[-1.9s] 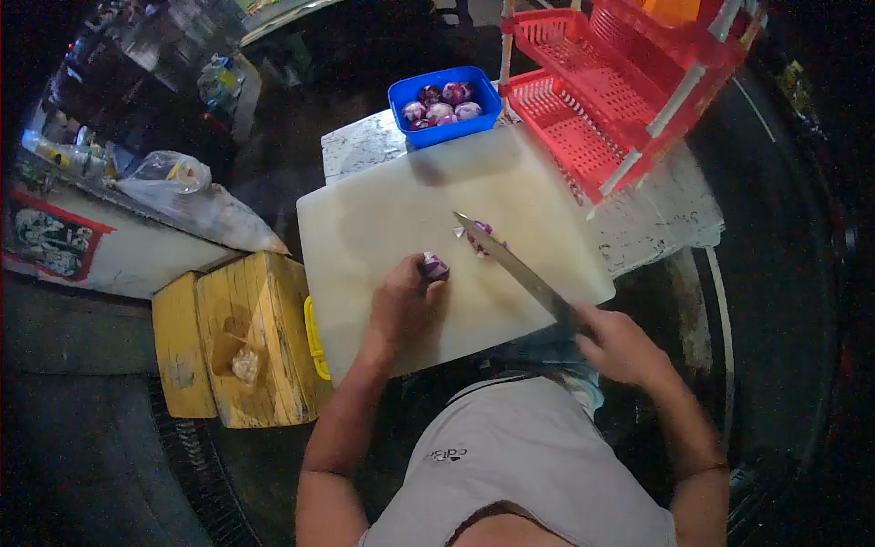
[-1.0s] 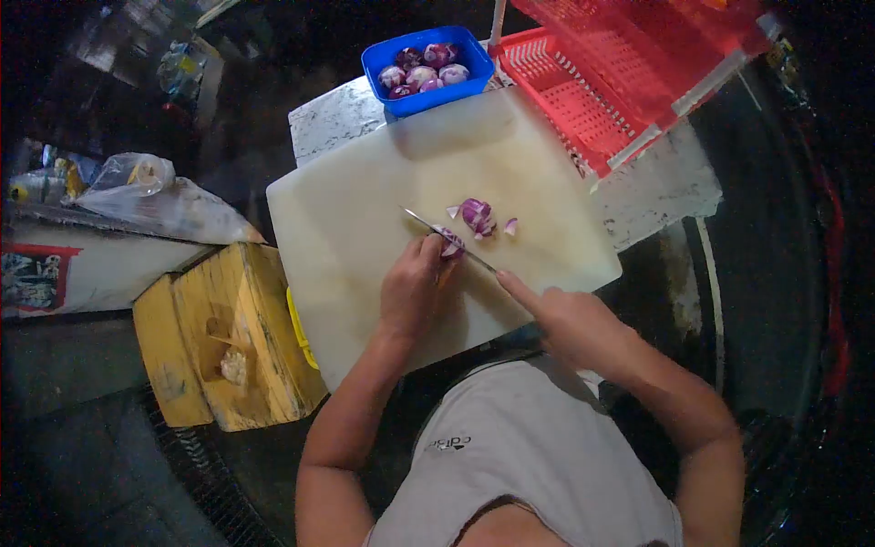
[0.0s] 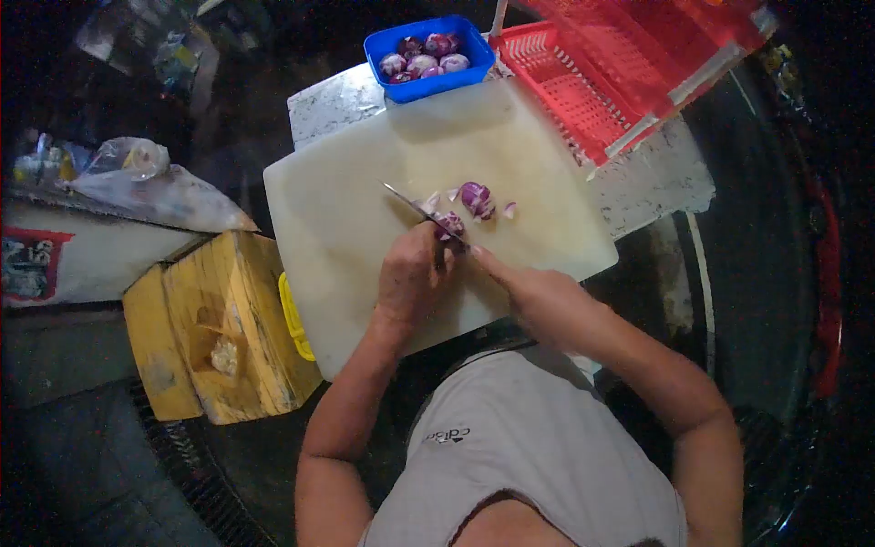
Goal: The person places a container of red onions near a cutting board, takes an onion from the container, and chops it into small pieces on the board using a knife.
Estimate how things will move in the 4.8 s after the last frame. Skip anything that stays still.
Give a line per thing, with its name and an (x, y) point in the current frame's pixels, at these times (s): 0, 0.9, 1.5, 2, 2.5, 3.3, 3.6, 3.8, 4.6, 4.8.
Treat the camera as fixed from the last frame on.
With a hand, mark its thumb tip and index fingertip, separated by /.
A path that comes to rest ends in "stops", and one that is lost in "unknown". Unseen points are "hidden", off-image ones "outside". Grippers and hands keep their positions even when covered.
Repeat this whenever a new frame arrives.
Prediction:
large kitchen knife: (448, 232) (479, 220) (494, 216) (487, 212) (478, 219) (471, 211) (467, 218) (466, 221) (473, 215) (444, 241)
red onion half: (447, 228) (461, 210) (462, 214) (464, 214) (457, 221) (461, 218) (458, 223) (456, 225) (430, 238) (432, 235)
left hand: (450, 246)/(440, 232) (456, 228)/(447, 210) (462, 225)/(449, 212) (459, 224)/(451, 204) (465, 233)/(450, 221) (453, 225)/(452, 218) (442, 223)/(445, 215) (441, 224)/(444, 216) (420, 243)/(419, 229) (425, 244)/(421, 235)
right hand: (522, 304)/(480, 246) (536, 286)/(506, 229) (539, 277)/(524, 215) (529, 278)/(514, 217) (529, 283)/(504, 228) (521, 265)/(493, 207) (520, 276)/(497, 217) (517, 280)/(493, 220) (524, 275)/(498, 212) (510, 299)/(471, 243)

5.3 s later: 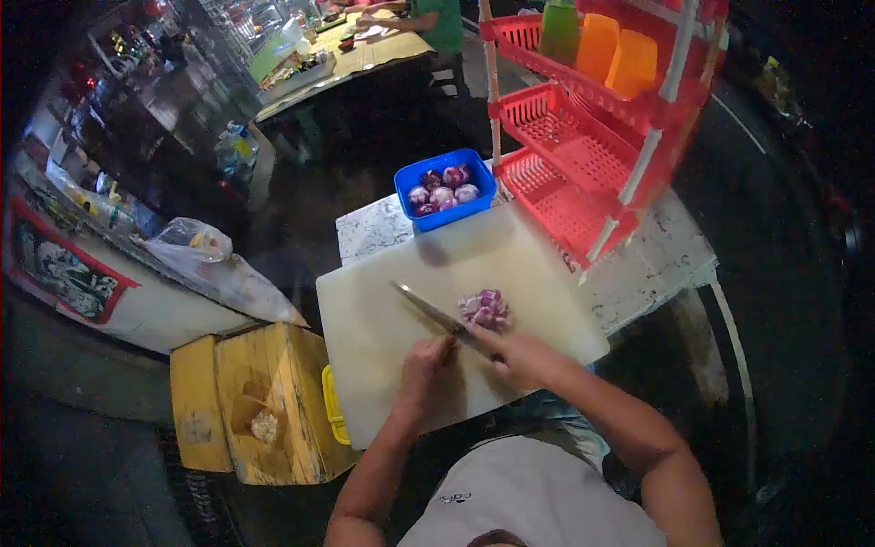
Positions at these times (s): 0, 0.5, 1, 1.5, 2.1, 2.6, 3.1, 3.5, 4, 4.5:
large kitchen knife: (454, 327) (481, 310) (466, 328) (464, 324) (434, 349) (415, 358) (413, 361) (404, 357) (410, 358) (429, 359)
red onion half: (453, 341) (466, 317) (471, 316) stops
peeled red onion: (455, 176) (455, 176) (459, 176) (401, 334) (396, 353) (400, 352) (401, 351) (402, 351) (414, 336) (414, 336)
red onion half: hidden hidden hidden hidden hidden hidden hidden hidden (392, 361) (373, 369)
left hand: (453, 345)/(451, 337) (428, 204)/(428, 197) (467, 181)/(447, 173) (406, 325)/(404, 325) (391, 354)/(388, 346) (398, 362)/(391, 351) (398, 355)/(392, 349) (400, 358)/(393, 353) (409, 357)/(393, 345) (380, 377)/(369, 353)
right hand: (494, 360)/(468, 321) (519, 352)/(511, 318) (514, 364)/(500, 337) (506, 363)/(491, 329) (489, 386)/(463, 350) (481, 399)/(446, 362) (478, 420)/(441, 370) (457, 434)/(437, 370) (467, 399)/(430, 355) (481, 395)/(459, 354)

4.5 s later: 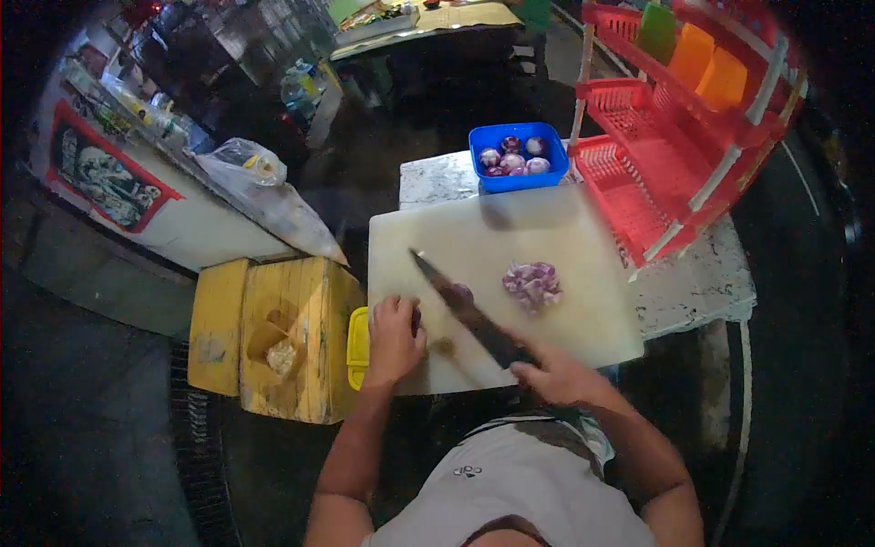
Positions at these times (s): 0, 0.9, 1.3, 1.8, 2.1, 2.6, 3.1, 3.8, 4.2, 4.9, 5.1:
large kitchen knife: (474, 317) (509, 306) (500, 302) (520, 293) (499, 315) (528, 318) (527, 326) (526, 318) (518, 324) stops
peeled red onion: (461, 294) (460, 311) (459, 324) (458, 328) (458, 328) (467, 291) (464, 289) (461, 281) (460, 281) (463, 287) (465, 288)
left hand: (417, 327)/(412, 299) (470, 309)/(447, 307) (460, 306)/(445, 299) (390, 308)/(386, 302) (425, 339)/(414, 316) (467, 297)/(461, 277) (468, 294)/(468, 265) (468, 294)/(473, 282) (465, 296)/(472, 282) stops
right hand: (517, 366)/(506, 319) (540, 354)/(536, 314) (535, 357)/(530, 316) (554, 351)/(551, 302) (538, 361)/(530, 317) (563, 369)/(559, 344) (578, 388)/(562, 341) (589, 370)/(558, 329) (579, 383)/(552, 336) stops

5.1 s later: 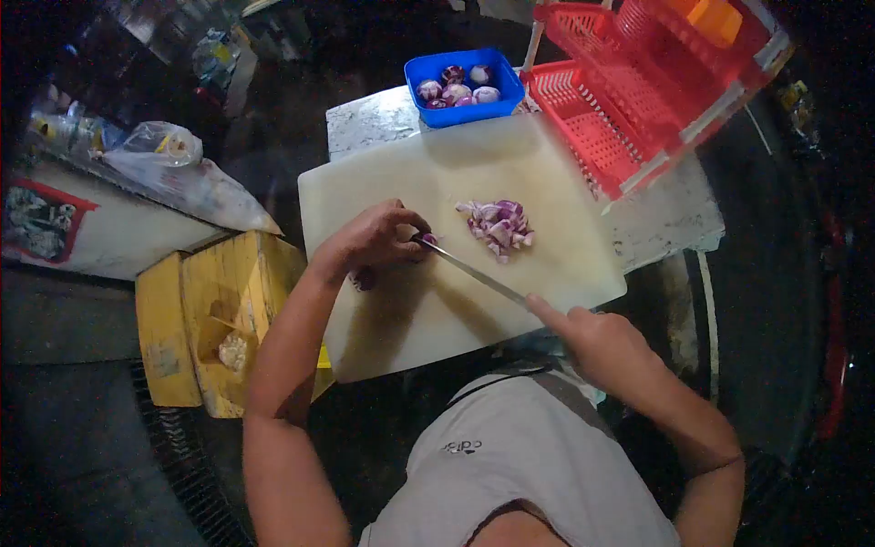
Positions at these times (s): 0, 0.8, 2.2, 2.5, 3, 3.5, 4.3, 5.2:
large kitchen knife: (488, 280) (484, 285) (481, 289) (484, 295) (494, 298) (521, 258) (505, 279) (490, 268)
peeled red onion: (421, 241) (420, 242) (421, 243) (422, 244) (423, 243) (460, 256) (460, 250) (458, 248)
left hand: (420, 254)/(427, 228) (413, 253)/(426, 227) (408, 249)/(425, 228) (410, 246)/(426, 229) (401, 240)/(431, 226) (469, 266)/(447, 244) (457, 264)/(455, 251) (458, 268)/(456, 254)
right hand: (574, 339)/(534, 293) (572, 346)/(528, 303) (566, 338)/(522, 299) (572, 345)/(527, 308) (569, 345)/(535, 305) (573, 329)/(564, 284) (575, 362)/(548, 307) (559, 340)/(528, 283)

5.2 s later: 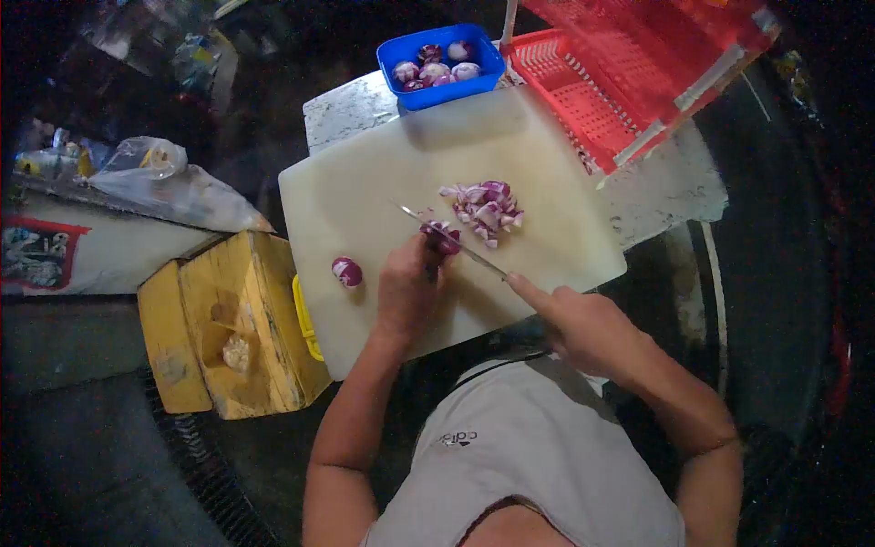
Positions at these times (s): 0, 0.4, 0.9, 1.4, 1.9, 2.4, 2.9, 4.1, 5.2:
large kitchen knife: (476, 256) (468, 262) (464, 239) (473, 259) (489, 210) (467, 223) (460, 227) (461, 241) (469, 214)
peeled red onion: (440, 238) (437, 239) (451, 235) (457, 222) (459, 217) (440, 225) (442, 218) (441, 223) (443, 209)
red onion half: (347, 271) (347, 271) (347, 271) (341, 270) (354, 260) (368, 250) stops
left hand: (444, 257)/(440, 244) (449, 257)/(436, 240) (447, 248)/(441, 231) (339, 252)/(324, 241) (391, 231)/(374, 209) (441, 238)/(434, 220) (446, 230)/(441, 222) (435, 234)/(441, 225) (436, 232)/(434, 229)
right hand: (554, 328)/(517, 270) (553, 346)/(512, 287) (515, 289)/(487, 234) (528, 300)/(503, 249) (547, 275)/(526, 218) (528, 294)/(506, 236) (523, 295)/(486, 237) (518, 293)/(481, 238) (523, 272)/(500, 218)

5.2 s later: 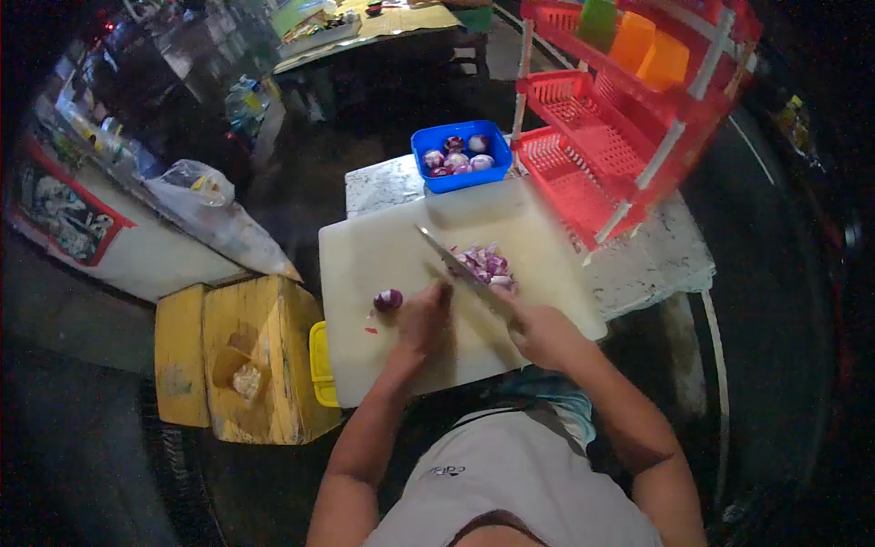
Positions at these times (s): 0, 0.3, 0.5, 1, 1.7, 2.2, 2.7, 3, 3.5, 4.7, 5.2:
large kitchen knife: (472, 279) (459, 309) (483, 309) (496, 309) (487, 301) (472, 322) (469, 315) (472, 321) (468, 323) (456, 329) (458, 334)
peeled red onion: (453, 278) (467, 277) stops
red onion half: (388, 301) (388, 300) (388, 300) (387, 299) (402, 299) (406, 301) stops
left hand: (445, 293)/(443, 290) (401, 290)/(410, 262) (419, 296)/(437, 262) (381, 283)/(375, 256) (409, 302)/(407, 287) (408, 298)/(405, 280) (411, 303)/(415, 286) (409, 304)/(413, 287) (407, 305)/(412, 282) stops
right hand: (512, 328)/(496, 283) (499, 343)/(485, 302) (515, 350)/(500, 310) (544, 365)/(536, 328) (533, 350)/(521, 313) (541, 369)/(508, 330) (536, 349)/(498, 315) (546, 360)/(506, 322) (544, 360)/(501, 324) (529, 364)/(485, 331) (540, 371)/(493, 339)

